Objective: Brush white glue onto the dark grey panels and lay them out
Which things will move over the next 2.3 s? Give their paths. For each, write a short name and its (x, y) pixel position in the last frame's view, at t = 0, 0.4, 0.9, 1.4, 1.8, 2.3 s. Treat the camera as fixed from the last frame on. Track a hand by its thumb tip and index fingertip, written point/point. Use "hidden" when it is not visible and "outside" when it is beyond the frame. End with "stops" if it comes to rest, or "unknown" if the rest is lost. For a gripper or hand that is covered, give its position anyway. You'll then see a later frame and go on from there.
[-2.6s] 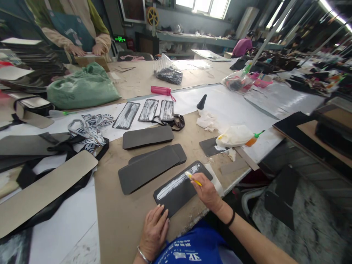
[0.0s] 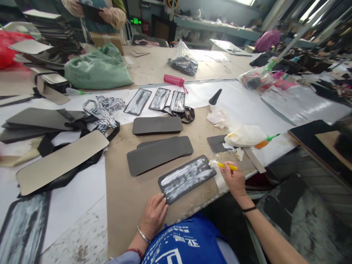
yellow-handled glue brush: (223, 166) (215, 171) (205, 175) (178, 180) (209, 161) (220, 183)
left hand: (165, 205)/(167, 200) (168, 199)/(164, 195) (167, 191)/(164, 193) stops
right hand: (224, 164)/(223, 165) (215, 173)/(211, 170) (204, 179)/(200, 176) (184, 177)/(180, 178) (211, 159)/(210, 160) (220, 185)/(216, 182)

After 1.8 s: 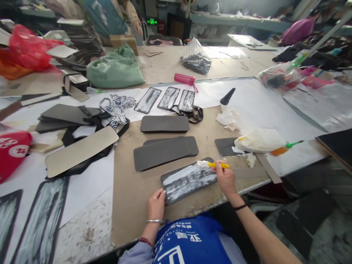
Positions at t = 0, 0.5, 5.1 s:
yellow-handled glue brush: (213, 165) (223, 189) hidden
dark grey rounded panel: (189, 180) (191, 181) (83, 213)
right hand: (216, 162)/(215, 164) (223, 191)/(219, 188) unknown

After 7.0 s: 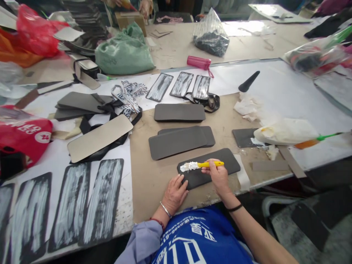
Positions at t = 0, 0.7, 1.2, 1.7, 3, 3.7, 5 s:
yellow-handled glue brush: (202, 165) (255, 155) (217, 182) (235, 178) (210, 181) (226, 160) (216, 179)
left hand: (186, 190)/(187, 182) (186, 190)/(190, 182) (176, 186)/(186, 181) (177, 187)/(188, 182) (177, 187)/(185, 182) (184, 190)/(186, 182) (181, 181)/(182, 177)
right hand: (210, 159)/(209, 161) (262, 150)/(258, 154) (223, 179)/(219, 179) (241, 175)/(235, 176) (217, 179)/(212, 178) (232, 158)/(229, 159) (215, 184)/(209, 178)

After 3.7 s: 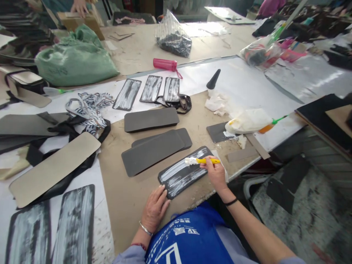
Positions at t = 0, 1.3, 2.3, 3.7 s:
yellow-handled glue brush: (202, 161) (192, 183) (212, 168) (225, 155)
dark grey rounded panel: (186, 172) (190, 170) (188, 173) (191, 179)
left hand: (167, 200)/(168, 192) (163, 191)/(165, 186) (164, 195)/(165, 196) (168, 197)/(166, 200)
right hand: (206, 157)/(205, 158) (192, 190)/(186, 185) (215, 167)/(213, 166) (231, 152)/(228, 153)

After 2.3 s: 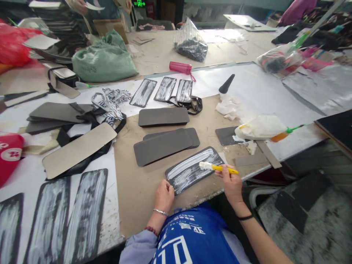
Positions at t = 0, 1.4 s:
yellow-handled glue brush: (218, 168) (233, 156)
dark grey rounded panel: (194, 169) (197, 176)
right hand: (222, 166)/(219, 167) (239, 153)/(236, 156)

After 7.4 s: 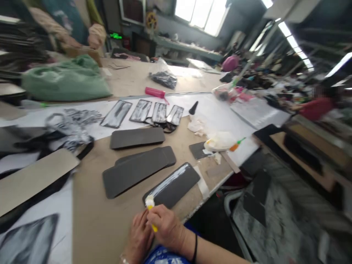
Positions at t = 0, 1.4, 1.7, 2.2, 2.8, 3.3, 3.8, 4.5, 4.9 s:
yellow-handled glue brush: (152, 213) (176, 208) (181, 204) (226, 163) (215, 155) (175, 193) (197, 173) (197, 178) (183, 198)
left hand: (151, 228)/(154, 219) (150, 221)/(156, 211) (148, 222)/(156, 211) (148, 222)/(156, 211) (151, 222)/(160, 206) (148, 226)/(156, 211) (147, 227)/(155, 212) (152, 215)/(151, 206) (150, 212)/(148, 207)
right hand: (149, 223)/(144, 222) (183, 206)/(178, 207) (184, 203)/(180, 203) (228, 161)/(226, 162) (216, 157)/(212, 156) (178, 189)/(175, 190) (200, 170)/(200, 171) (197, 184)/(193, 181) (185, 203)/(179, 199)

